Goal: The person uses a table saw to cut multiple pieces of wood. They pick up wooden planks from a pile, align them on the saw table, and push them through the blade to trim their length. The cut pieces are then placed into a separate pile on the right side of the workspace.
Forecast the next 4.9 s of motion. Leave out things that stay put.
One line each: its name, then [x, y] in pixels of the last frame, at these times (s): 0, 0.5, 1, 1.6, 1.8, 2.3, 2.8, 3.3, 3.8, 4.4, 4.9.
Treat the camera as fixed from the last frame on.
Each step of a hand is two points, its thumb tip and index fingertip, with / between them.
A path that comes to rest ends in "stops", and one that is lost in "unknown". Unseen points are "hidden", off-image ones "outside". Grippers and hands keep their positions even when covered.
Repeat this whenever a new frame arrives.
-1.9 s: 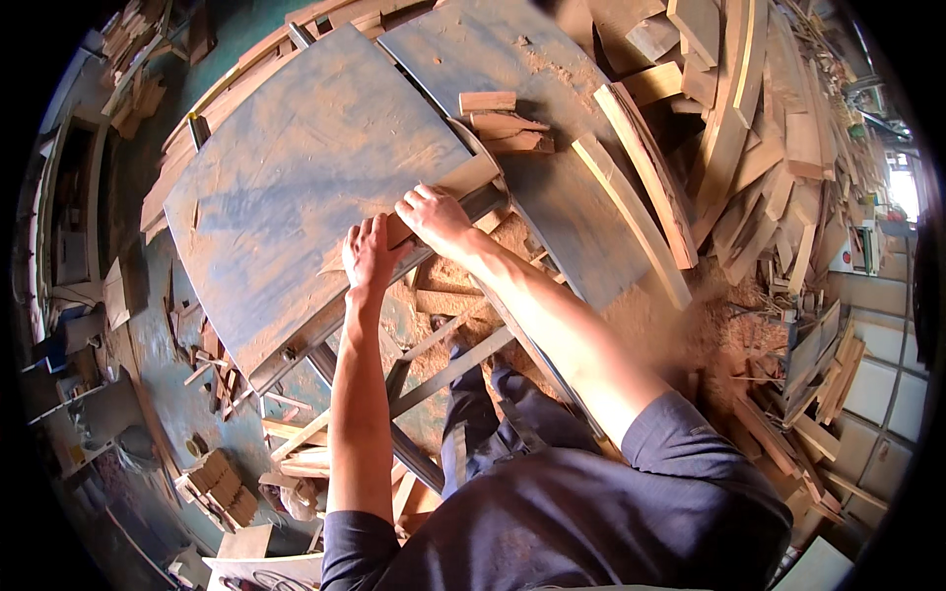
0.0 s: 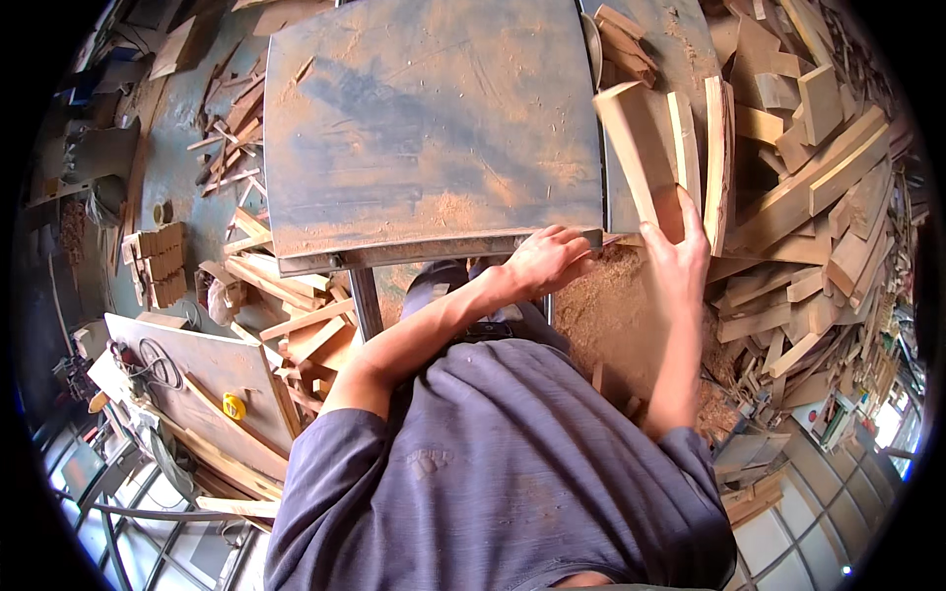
sliding metal saw table: [436, 126] [420, 149] [420, 149] [420, 149] [420, 149] [420, 149] [420, 149] [420, 149] [420, 149] [448, 90] [441, 35]
short light wooden plank: [645, 165] [640, 225] [486, 219] [425, 146] [517, 192] [554, 218] [568, 215] [585, 222] [585, 223] [586, 181] [582, 98]
left hand: [592, 270]/[581, 253] [474, 255]/[472, 237] [321, 273]/[320, 272] [374, 283]/[369, 279] [442, 285]/[436, 273] [553, 299]/[559, 289] [558, 310]/[571, 299] [561, 297]/[574, 279] [554, 243]/[556, 211] [535, 187]/[543, 168] [524, 101]/[534, 82]
right hand: [649, 224]/[681, 190] [664, 243]/[649, 208] [501, 219]/[478, 202] [464, 164]/[453, 125] [553, 211]/[542, 172] [584, 233]/[575, 199] [599, 232]/[590, 199] [615, 234]/[602, 202] [608, 235]/[595, 208] [531, 223]/[541, 204] [521, 134]/[532, 108]

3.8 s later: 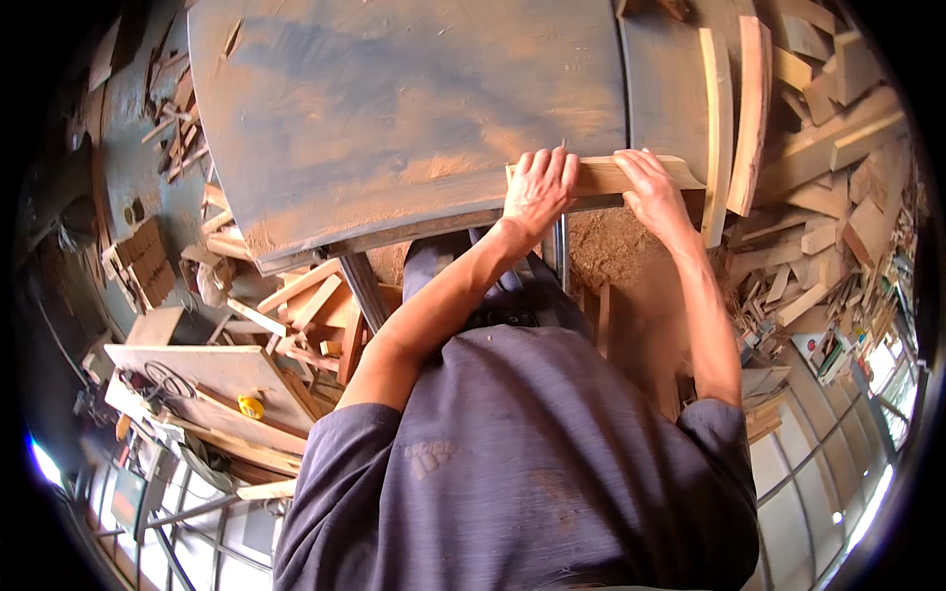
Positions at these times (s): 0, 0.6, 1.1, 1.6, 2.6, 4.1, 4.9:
sliding metal saw table: [411, 106] [422, 27] outside outside outside outside [385, 2]
short light wooden plank: [603, 174] [604, 125] [596, 24] outside [573, 89] [581, 103] [586, 98]
bunch of reddish wood offcuts: [668, 6] [668, 6] [668, 6] [668, 6] [668, 6] outside hidden
left hand: [568, 196]/[570, 162] [543, 133]/[552, 111] [522, 29]/[533, 5] outside [554, 113]/[549, 75] [567, 127]/[561, 89] [576, 118]/[569, 84]
right hand: [629, 188]/[616, 158] [542, 179]/[552, 156] [522, 71]/[533, 38] [519, 39]/[527, 6] [680, 20]/outside [690, 14]/outside [814, 27]/[806, 13]

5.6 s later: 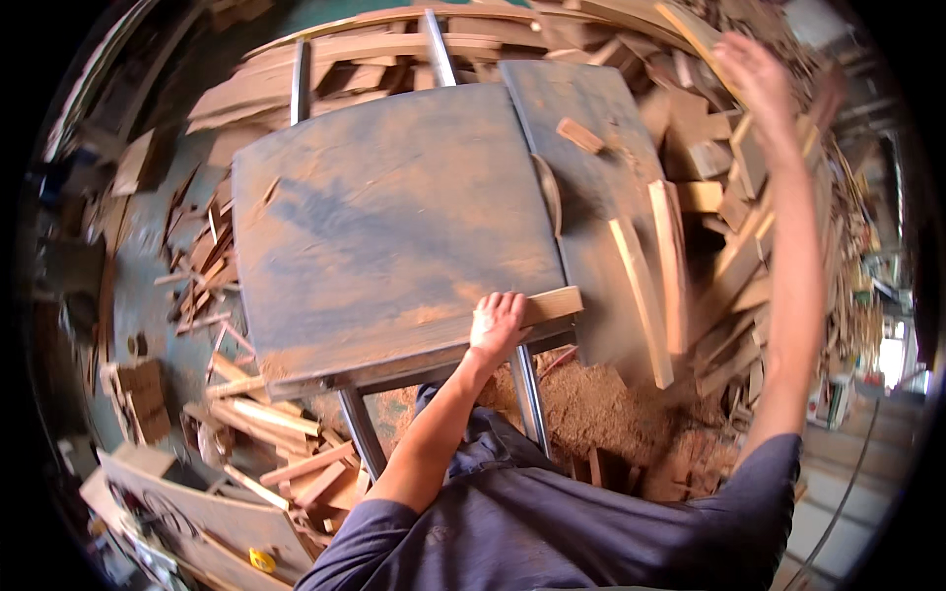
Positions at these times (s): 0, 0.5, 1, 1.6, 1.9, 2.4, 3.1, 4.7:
short light wooden plank: [535, 309] [538, 315] [542, 315] [546, 305] [525, 328] [299, 506] [266, 565] [488, 457]
small reddish wood block: [579, 136] [587, 136] [658, 136] hidden hidden hidden hidden hidden
left hand: [529, 329]/[521, 301] [527, 334]/[524, 307] [533, 320]/[530, 305] [536, 322]/[520, 299] [519, 339]/[501, 320] [325, 507]/[318, 503] [292, 563]/[274, 574] [489, 495]/[470, 478]
right hand: [716, 52]/[721, 37] [604, 157]/[618, 138] [660, 149]/[662, 158] [717, 295]/[725, 263] [585, 402]/[584, 379] [499, 447]/[490, 428] [482, 463]/[474, 447] [549, 437]/[547, 435]

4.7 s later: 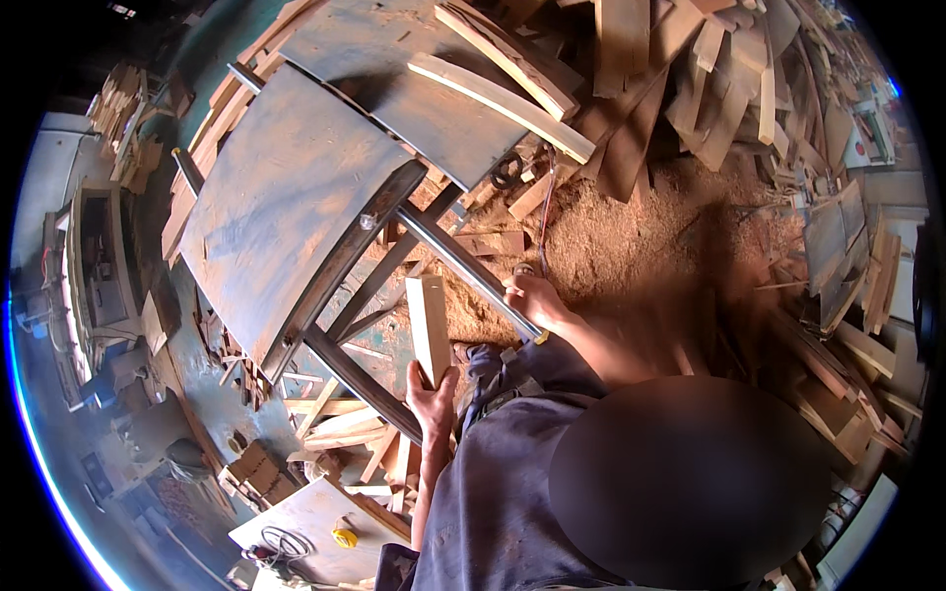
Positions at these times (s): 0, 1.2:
short light wooden plank: [429, 332] [511, 293]
left hand: [450, 371]/[429, 362] [514, 333]/[487, 312]
right hand: [508, 284]/[505, 283] [596, 236]/[597, 234]

